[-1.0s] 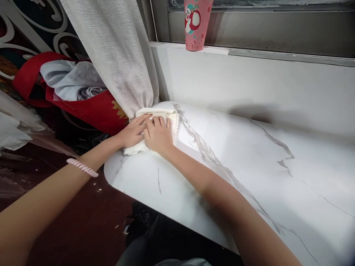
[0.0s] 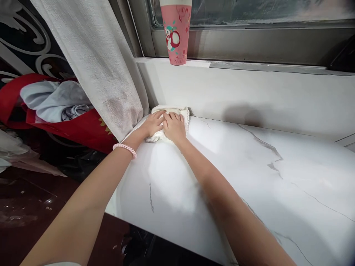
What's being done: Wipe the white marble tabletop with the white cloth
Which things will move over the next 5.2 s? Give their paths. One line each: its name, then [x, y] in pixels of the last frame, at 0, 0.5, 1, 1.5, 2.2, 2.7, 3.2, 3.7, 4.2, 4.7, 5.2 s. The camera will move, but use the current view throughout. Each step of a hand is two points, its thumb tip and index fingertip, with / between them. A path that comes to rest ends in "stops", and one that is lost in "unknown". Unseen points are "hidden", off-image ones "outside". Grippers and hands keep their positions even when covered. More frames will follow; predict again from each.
white cloth: [168, 124] [177, 140] [184, 206] [193, 184] [216, 132] [223, 150] [232, 185] [245, 203] [254, 147] [257, 140] [278, 191]
left hand: [165, 125]/[169, 116] [172, 141]/[176, 130] [177, 203]/[187, 175] [187, 185]/[195, 160] [216, 131]/[217, 121] [223, 151]/[223, 135] [236, 190]/[233, 167] [248, 203]/[247, 177] [260, 148]/[255, 135] [264, 141]/[258, 131] [288, 196]/[278, 172]
right hand: [166, 120]/[163, 116] [173, 137]/[171, 131] [170, 200]/[174, 176] [182, 181]/[181, 165] [217, 126]/[212, 124] [225, 146]/[218, 141] [239, 187]/[228, 174] [253, 201]/[239, 185] [260, 144]/[248, 137] [263, 137]/[251, 131] [291, 194]/[272, 176]

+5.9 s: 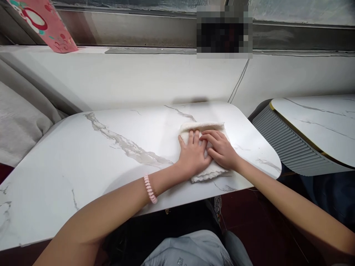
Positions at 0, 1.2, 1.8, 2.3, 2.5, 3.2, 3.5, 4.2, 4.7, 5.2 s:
white cloth: [204, 151] [212, 123] [234, 160] [231, 144] [228, 131] [226, 112] [230, 118] [258, 160] [248, 164] [240, 133]
left hand: [212, 151]/[205, 137] [218, 121]/[213, 114] [242, 161]/[234, 145] [240, 145]/[232, 133] [236, 130]/[229, 122] [234, 110]/[228, 105] [237, 116]/[231, 109] [270, 165]/[261, 149] [257, 168]/[249, 151] [246, 132]/[241, 123]
right hand: [208, 147]/[199, 141] [215, 119]/[208, 116] [239, 158]/[230, 150] [236, 142]/[228, 137] [234, 128]/[226, 124] [232, 109]/[225, 106] [234, 115]/[228, 112] [265, 161]/[254, 151] [251, 163]/[243, 155] [242, 129]/[236, 125]

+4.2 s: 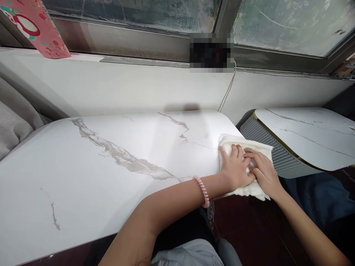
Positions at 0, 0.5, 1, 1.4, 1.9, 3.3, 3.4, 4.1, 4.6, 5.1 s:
white cloth: [246, 166] [237, 169] [229, 140] [220, 124] [214, 120] [172, 174] [171, 174] [160, 129] [162, 123] [174, 169]
left hand: [255, 170]/[248, 155] [245, 174]/[237, 157] [234, 139]/[230, 131] [223, 122]/[221, 116] [217, 118]/[216, 112] [173, 174]/[174, 157] [173, 174]/[175, 156] [161, 129]/[161, 120] [162, 124]/[161, 116] [176, 169]/[174, 151]
right hand: [251, 167]/[241, 158] [239, 169]/[232, 161] [231, 137]/[226, 133] [221, 120]/[217, 118] [215, 116]/[211, 114] [172, 170]/[164, 163] [172, 170]/[164, 162] [160, 125]/[154, 124] [161, 120]/[156, 119] [174, 165]/[166, 160]

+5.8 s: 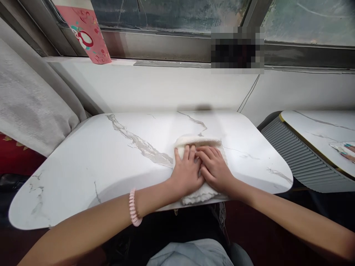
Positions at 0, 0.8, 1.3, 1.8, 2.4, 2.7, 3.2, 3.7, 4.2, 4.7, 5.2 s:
white cloth: [201, 168] [200, 121] [199, 118] [206, 133] [227, 172] [223, 154] [221, 123] [219, 120] [220, 126] [223, 149] [233, 162]
left hand: [205, 169]/[202, 152] [203, 118]/[201, 114] [203, 115]/[201, 112] [210, 132]/[206, 124] [234, 173]/[226, 156] [233, 153]/[226, 141] [227, 120]/[223, 116] [225, 116]/[222, 112] [225, 124]/[221, 119] [233, 148]/[226, 138] [242, 162]/[234, 148]
right hand: [202, 164]/[192, 159] [201, 117]/[196, 115] [202, 113]/[197, 112] [208, 129]/[201, 126] [229, 168]/[220, 157] [228, 148]/[221, 143] [225, 119]/[219, 117] [223, 115]/[218, 113] [223, 122]/[217, 120] [229, 145]/[222, 140] [237, 156]/[230, 150]

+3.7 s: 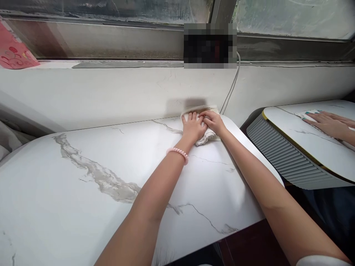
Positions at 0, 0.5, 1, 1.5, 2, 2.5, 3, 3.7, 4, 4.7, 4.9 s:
white cloth: [201, 126] [202, 134] [206, 165] [219, 182] [228, 150] [229, 137] [249, 165] [242, 190] [225, 181] [184, 131] [179, 128]
left hand: [206, 121]/[203, 116] [207, 131]/[203, 124] [217, 163]/[209, 149] [229, 180]/[219, 161] [234, 149]/[227, 137] [236, 136]/[230, 127] [259, 167]/[248, 151] [251, 193]/[240, 170] [235, 182]/[225, 161] [187, 129]/[186, 122] [182, 124]/[182, 119]
right hand: [205, 120]/[199, 119] [205, 130]/[198, 128] [212, 162]/[204, 155] [222, 177]/[213, 169] [231, 145]/[223, 140] [234, 134]/[226, 130] [252, 162]/[244, 154] [243, 187]/[233, 176] [226, 176]/[219, 168] [185, 127]/[180, 124] [181, 122]/[176, 121]

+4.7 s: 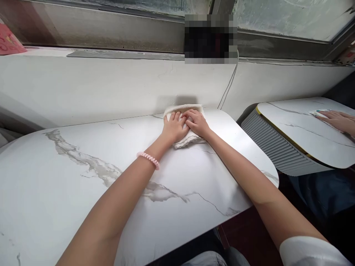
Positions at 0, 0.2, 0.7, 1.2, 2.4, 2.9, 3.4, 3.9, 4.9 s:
white cloth: [185, 126] [180, 122] [178, 130] [180, 190] [146, 141] [141, 129] [140, 134] [127, 194] [87, 169]
left hand: [188, 123]/[186, 117] [183, 119]/[182, 113] [180, 128]/[178, 121] [185, 188]/[181, 167] [146, 140]/[145, 127] [139, 126]/[140, 116] [138, 134]/[139, 123] [128, 197]/[127, 172] [86, 173]/[94, 148]
right hand: [186, 121]/[181, 119] [182, 117]/[176, 115] [180, 126]/[173, 123] [182, 186]/[170, 178] [143, 135]/[137, 134] [139, 121]/[131, 120] [137, 130]/[130, 128] [118, 196]/[112, 185] [75, 167]/[73, 163]

